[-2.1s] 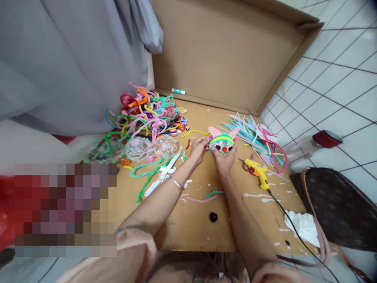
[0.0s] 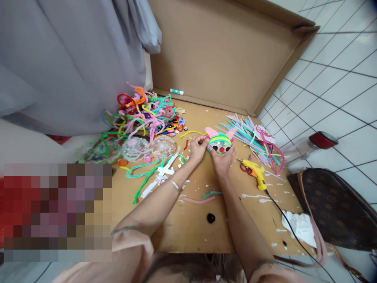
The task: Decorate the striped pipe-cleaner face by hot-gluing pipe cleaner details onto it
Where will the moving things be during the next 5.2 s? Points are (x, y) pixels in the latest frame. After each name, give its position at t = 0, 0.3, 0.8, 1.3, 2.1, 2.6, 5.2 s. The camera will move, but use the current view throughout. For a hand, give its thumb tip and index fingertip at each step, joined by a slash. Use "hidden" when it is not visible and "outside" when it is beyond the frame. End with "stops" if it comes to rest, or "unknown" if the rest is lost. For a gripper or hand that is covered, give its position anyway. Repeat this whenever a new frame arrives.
striped pipe-cleaner face with pink ears: (219, 144) (218, 144) (218, 144) (216, 143) (211, 135) (212, 141) (214, 142)
left hand: (208, 140)/(207, 140) (199, 141)/(198, 140) (215, 147)/(207, 144) (219, 149)/(203, 139) (211, 137)/(197, 128) (215, 146)/(198, 133) (196, 147)/(198, 137)
right hand: (210, 148)/(232, 143) (211, 148)/(233, 143) (213, 150)/(228, 142) (220, 152)/(227, 144) (215, 150)/(222, 140) (227, 153)/(236, 142) (211, 150)/(224, 141)

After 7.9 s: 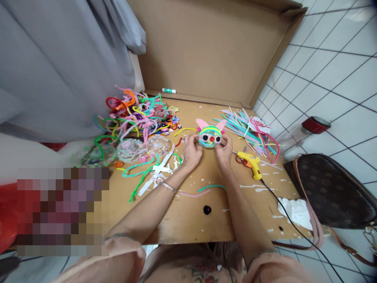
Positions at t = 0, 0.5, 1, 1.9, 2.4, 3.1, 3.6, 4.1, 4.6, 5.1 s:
left hand: (197, 147)/(199, 138) (199, 148)/(201, 137) (200, 148)/(202, 136) (198, 145)/(204, 137) (199, 152)/(206, 147) (207, 166)/(214, 164) (209, 169)/(213, 163) (210, 166)/(213, 163) (210, 163)/(211, 162) (210, 167)/(208, 171)

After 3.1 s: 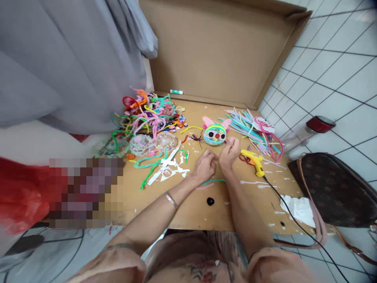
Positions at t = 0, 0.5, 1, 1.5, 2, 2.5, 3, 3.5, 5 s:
teal pipe cleaner: (217, 180) (217, 180) (217, 180) (217, 180) (217, 180) (217, 180) (217, 180) (217, 180) (223, 171)
left hand: (211, 163)/(218, 160) (213, 166)/(217, 160) (214, 163)/(217, 160) (214, 160)/(215, 159) (214, 163)/(212, 168) (217, 162)/(212, 167) (198, 142)/(198, 147) (181, 157)/(187, 158) (211, 157)/(211, 162)
right hand: (233, 139)/(226, 142) (217, 142)/(218, 153) (230, 140)/(224, 147) (238, 127)/(236, 138) (250, 141)/(244, 146) (216, 147)/(218, 158) (212, 150)/(216, 157) (206, 163)/(206, 163) (215, 158)/(215, 156)

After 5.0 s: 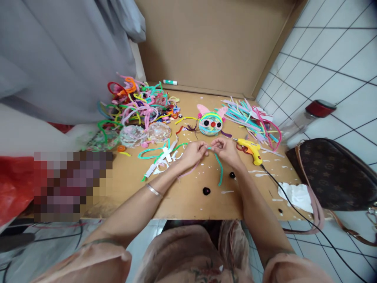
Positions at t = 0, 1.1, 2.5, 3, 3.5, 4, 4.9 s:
teal pipe cleaner: (219, 160) (219, 168) (217, 169) (217, 167) (212, 157) stops
left hand: (207, 147)/(208, 153) (203, 145)/(204, 149) (203, 146)/(204, 152) (205, 146)/(205, 146) (205, 140)/(202, 140) (208, 143)/(206, 142) (211, 151)/(214, 150)
right hand: (212, 149)/(212, 147) (211, 142)/(211, 145) (210, 141)/(208, 146) (211, 141)/(208, 144) (207, 141)/(208, 141) (208, 141)/(208, 141) (212, 138)/(214, 140)

